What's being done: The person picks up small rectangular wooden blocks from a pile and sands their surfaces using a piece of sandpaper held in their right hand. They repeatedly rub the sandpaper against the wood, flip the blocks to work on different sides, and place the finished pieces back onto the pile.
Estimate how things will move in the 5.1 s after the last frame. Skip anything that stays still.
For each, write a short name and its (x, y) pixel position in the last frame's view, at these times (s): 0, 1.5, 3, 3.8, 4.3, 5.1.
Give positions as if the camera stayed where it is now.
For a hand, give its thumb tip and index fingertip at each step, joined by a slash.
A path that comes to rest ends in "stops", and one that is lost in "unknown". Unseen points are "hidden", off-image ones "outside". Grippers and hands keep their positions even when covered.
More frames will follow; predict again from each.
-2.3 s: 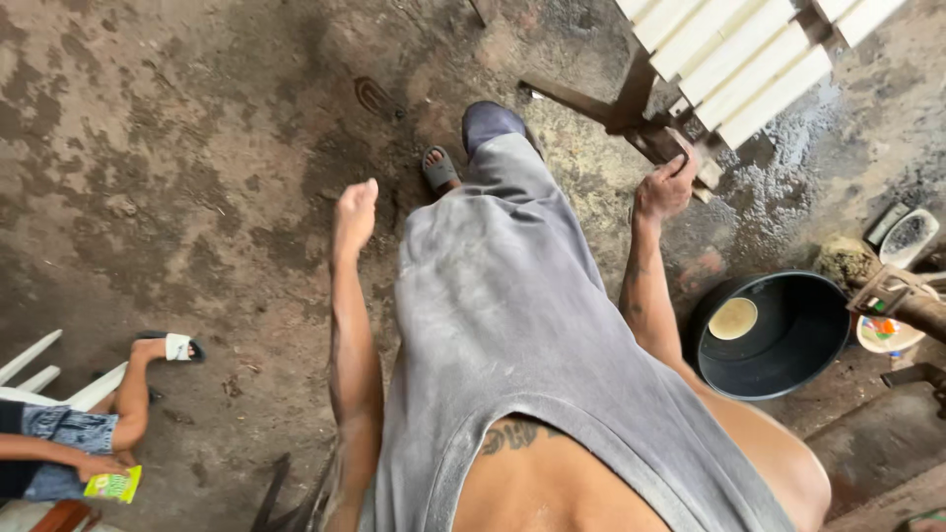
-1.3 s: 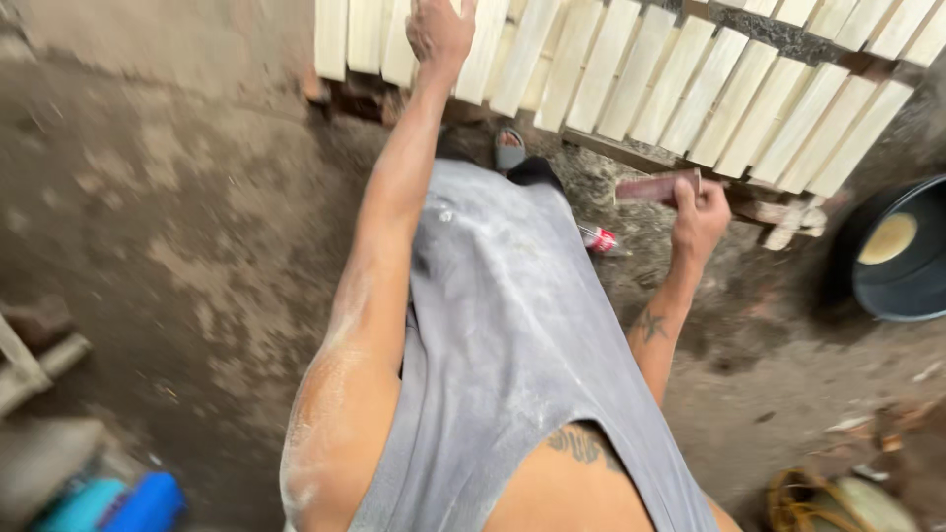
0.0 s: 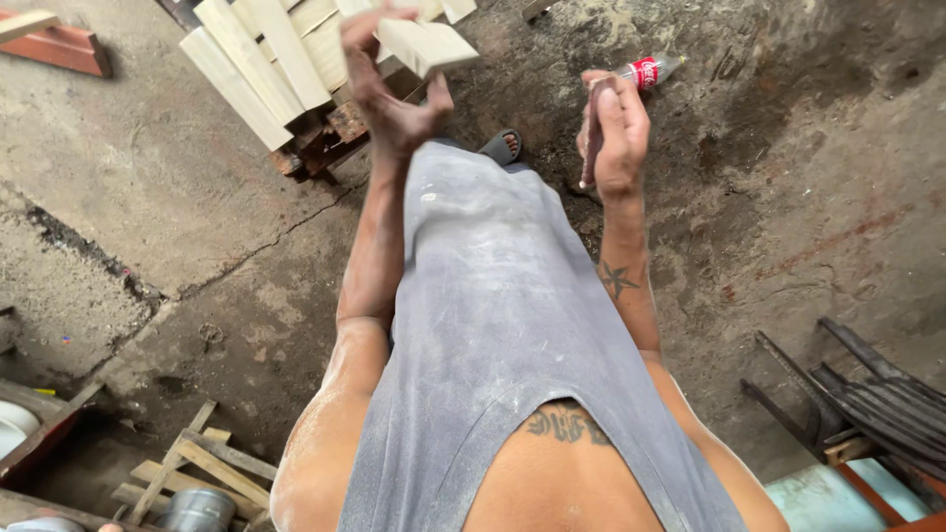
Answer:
reddish sandpaper piece: (591, 136) (559, 106) (532, 159) (501, 132) (502, 99) (459, 171)
small pale wooden block: (424, 46) (489, 39) (410, 137) (499, 3) (518, 29) (446, 53)
left hand: (431, 73)/(395, 29) (491, 121)/(497, 76) (375, 197)/(401, 164) outside outside outside
right hand: (608, 97)/(590, 82) (636, 98)/(624, 84) (519, 143)/(554, 117) (456, 109)/(540, 73) (451, 62)/(537, 34) (478, 115)/(490, 106)

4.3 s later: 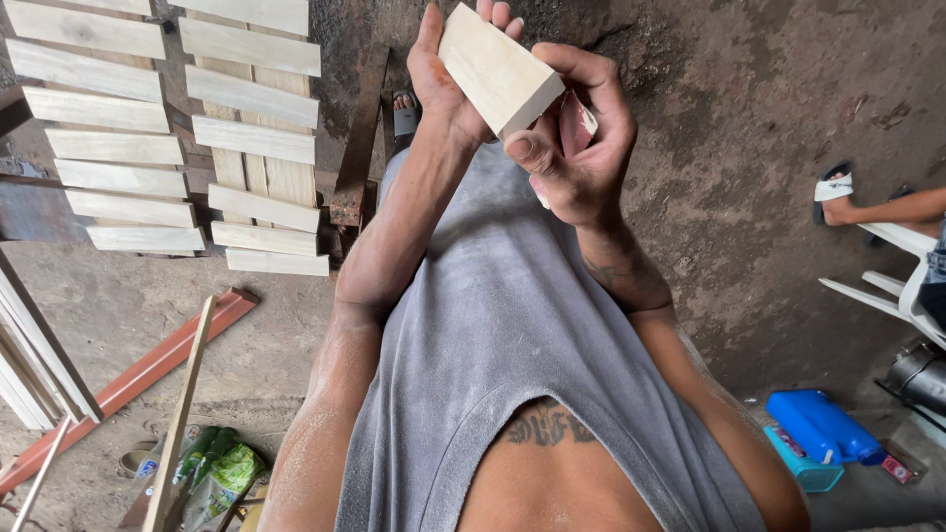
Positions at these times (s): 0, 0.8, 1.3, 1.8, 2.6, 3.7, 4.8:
reddish sandpaper piece: (575, 126) (578, 201) (513, 214) (472, 224) (424, 236) hidden hidden
small pale wooden block: (498, 71) (457, 156) (390, 183) (410, 168) (454, 133) stops
small pale wooden block: (145, 239) (145, 239) hidden hidden hidden (87, 92) (312, 171)
left hand: (427, 3)/outside (368, 119)/(422, 98) (207, 320)/(244, 304) (296, 413)/(326, 407) (141, 226)/(137, 228) outside/(29, 68) (352, 194)/(351, 180)
right hand: (517, 153)/(544, 57) (548, 153)/(543, 138) (470, 170)/(466, 158) unknown

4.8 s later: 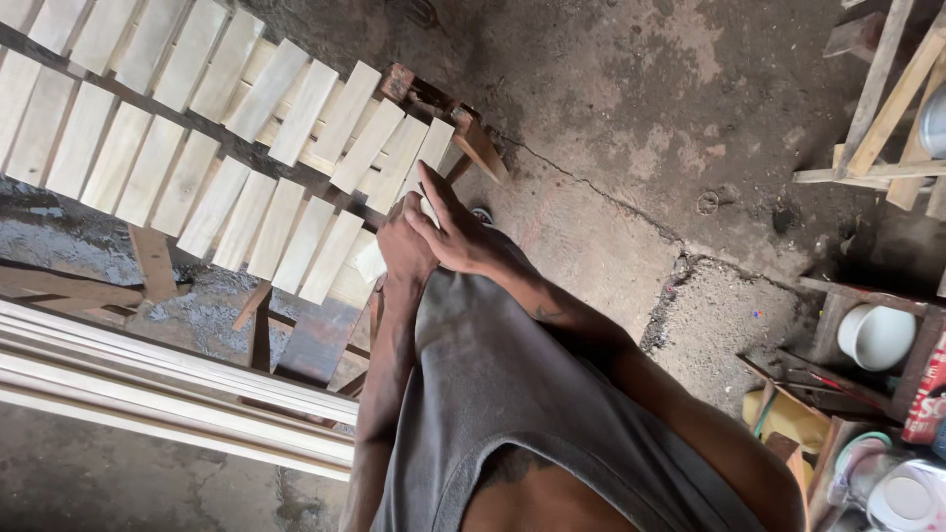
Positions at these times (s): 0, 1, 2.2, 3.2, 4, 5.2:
reddish sandpaper piece: hidden hidden (431, 151) (434, 136) (505, 129) hidden
small pale wooden block: (387, 251) (396, 238) (381, 237) (370, 203) (392, 227) (381, 195)
left hand: (437, 212)/(423, 203) (447, 209)/(435, 194) (442, 223)/(424, 196) (445, 185)/(430, 161) (461, 219)/(435, 204) (457, 180)/(440, 153)
right hand: (411, 206)/(423, 158) (417, 178)/(431, 127) (419, 165)/(419, 132) (427, 145)/(431, 105) (502, 60)/(475, 78) (427, 147)/(433, 100)

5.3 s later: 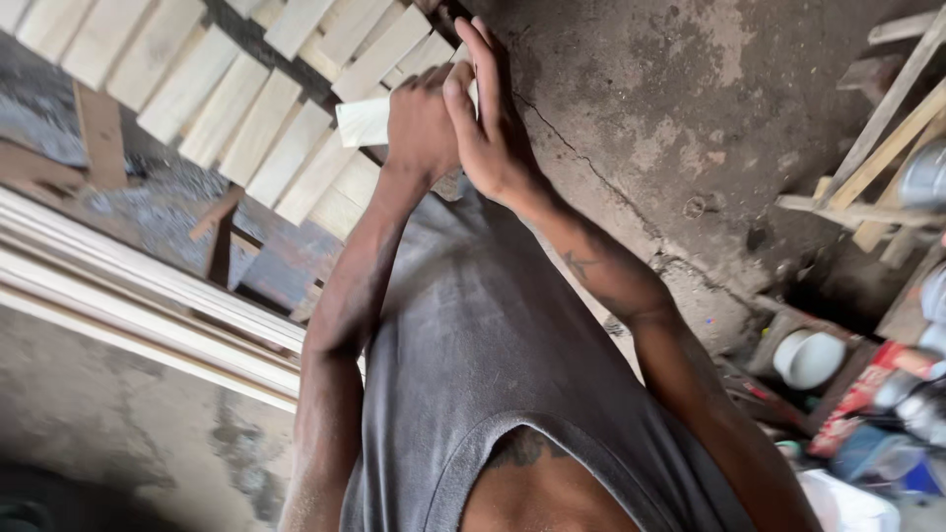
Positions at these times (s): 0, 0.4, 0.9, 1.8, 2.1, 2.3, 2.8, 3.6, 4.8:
reddish sandpaper piece: hidden hidden hidden (590, 94) (544, 93) (512, 92) (528, 104) (567, 98) (530, 74)
small pale wooden block: (399, 118) (405, 102) (411, 97) (490, 171) (434, 137) (416, 132) (422, 143) (426, 130) (356, 188)
left hand: (485, 114)/(469, 87) (491, 99)/(473, 80) (495, 110)/(483, 81) (543, 203)/(524, 169) (526, 129)/(508, 104) (509, 136)/(494, 95) (504, 149)/(487, 111) (473, 143)/(444, 91) (262, 162)/(298, 175)
right hand: (464, 70)/(476, 14) (490, 35)/outside (519, 37)/outside (621, 29)/outside (518, 104)/(512, 38) (503, 102)/(507, 36) (518, 32)/(488, 27) (554, 59)/(531, 68) (536, 47)/(525, 0)

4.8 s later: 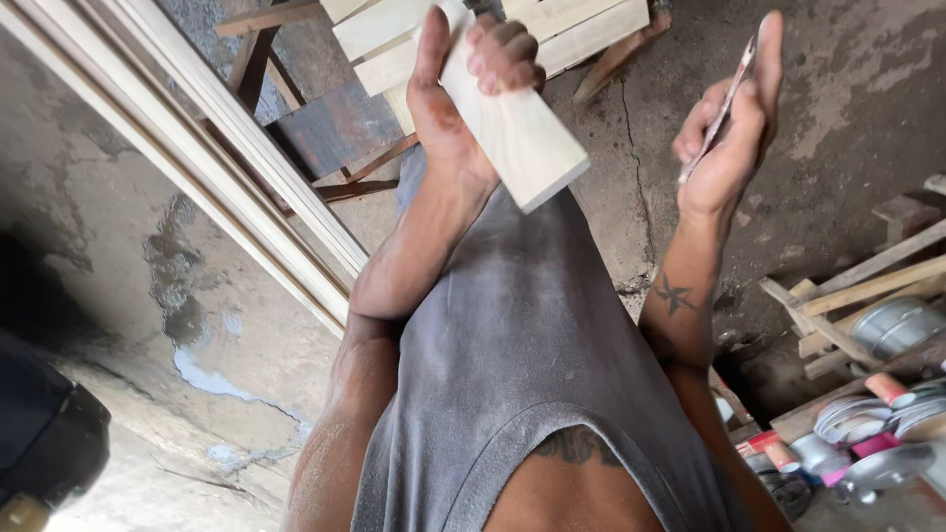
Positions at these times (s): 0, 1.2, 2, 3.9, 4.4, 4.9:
reddish sandpaper piece: (718, 111) (600, 114) (547, 90) (636, 94) (623, 94) (666, 83)
small pale wooden block: (506, 112) (535, 97) (509, 93) (582, 96) (579, 85) (576, 72)
left hand: (429, 17)/(461, 60) (460, 50)/(509, 46) (488, 67)/(528, 80) (656, 62)/(646, 37) unknown
right hand: (750, 91)/(772, 38) (515, 159)/(568, 71) (505, 118)/(520, 75) (684, 9)/(647, 21) (672, 22)/(631, 58) (652, 8)/(611, 43)

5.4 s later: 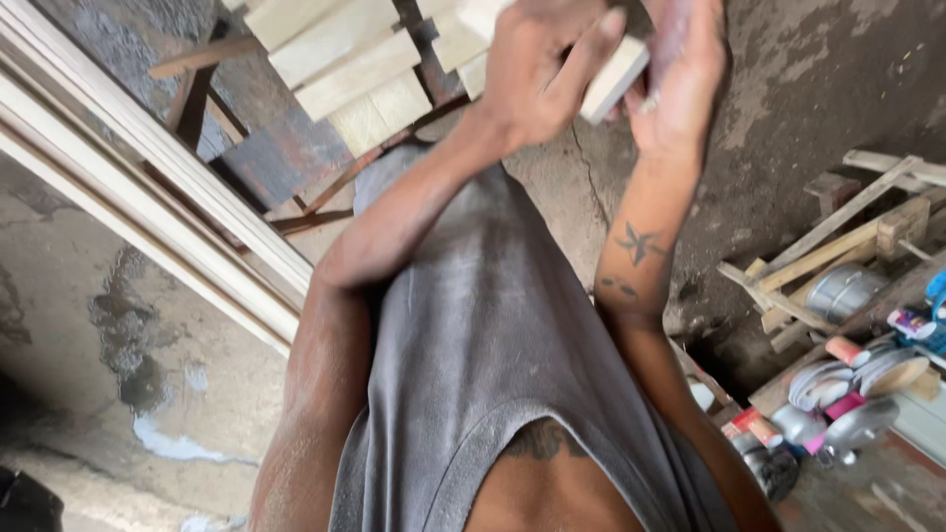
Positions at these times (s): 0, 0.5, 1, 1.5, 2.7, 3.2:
reddish sandpaper piece: (664, 52) (701, 157) (672, 89) (645, 54) hidden (620, 59)
small pale wooden block: (569, 52) (589, 66) (545, 48) outside (502, 28) (500, 12)
left hand: (604, 23)/(603, 68) (649, 58)/(643, 89) (646, 60)/(629, 57) (634, 18)/(624, 8) (615, 28)/(597, 30) (619, 25)/(604, 12)
right hand: outside (739, 147)/(804, 45) (712, 108)/(734, 10) outside (668, 4)/outside outside

